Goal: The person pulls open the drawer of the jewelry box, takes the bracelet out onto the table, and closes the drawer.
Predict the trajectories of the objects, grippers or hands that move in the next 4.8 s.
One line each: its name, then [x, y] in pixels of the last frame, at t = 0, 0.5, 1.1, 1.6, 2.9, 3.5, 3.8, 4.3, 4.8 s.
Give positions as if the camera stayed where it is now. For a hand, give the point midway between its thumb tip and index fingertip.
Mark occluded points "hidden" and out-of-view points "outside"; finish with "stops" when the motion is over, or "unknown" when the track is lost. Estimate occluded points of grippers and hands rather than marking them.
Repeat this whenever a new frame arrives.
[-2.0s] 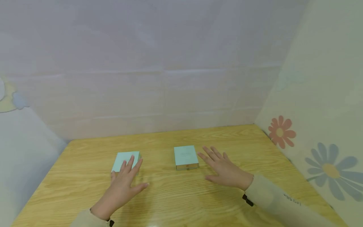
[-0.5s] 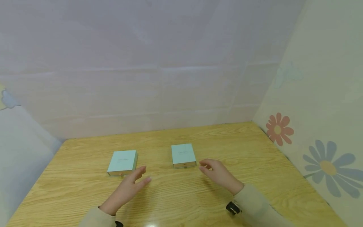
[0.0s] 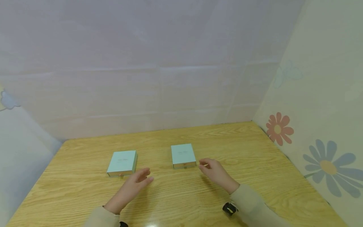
left hand: [155, 174] [157, 172] [160, 170] [164, 167] [170, 164] [173, 162] [173, 160] [174, 155] [180, 154]
right hand: [203, 165] [202, 165] [199, 167] [197, 169] [190, 172] [188, 171] stops

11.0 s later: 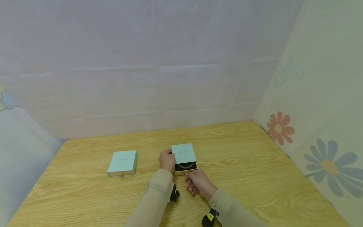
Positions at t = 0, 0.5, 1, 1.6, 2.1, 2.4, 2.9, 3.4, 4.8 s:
right hand: [189, 178] [189, 179] [189, 180] [189, 180] [189, 181] [189, 181] [189, 181] [189, 182] [190, 185]

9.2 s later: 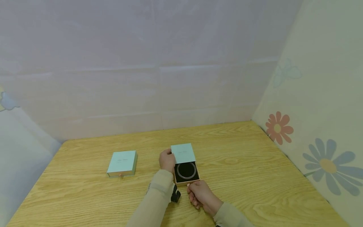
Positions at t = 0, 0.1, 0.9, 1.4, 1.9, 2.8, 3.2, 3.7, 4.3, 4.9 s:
right hand: [191, 190] [191, 190] [190, 191] [191, 191] [191, 180] [187, 175] [185, 177] [187, 182] [188, 180] [187, 178]

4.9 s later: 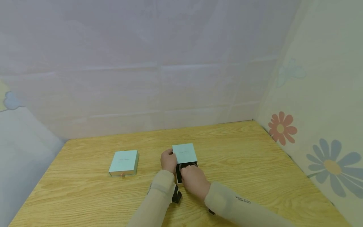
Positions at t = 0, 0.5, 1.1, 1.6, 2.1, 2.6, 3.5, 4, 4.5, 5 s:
translucent pale bangle bracelet: [188, 170] [188, 170] [190, 167] [193, 166] [198, 165] [204, 164] [209, 164] [212, 165] [213, 164] [215, 163]
right hand: [189, 178] [189, 176] [193, 171] [198, 166] [203, 164] [209, 163] [218, 161] [220, 161] [223, 161] [225, 159]

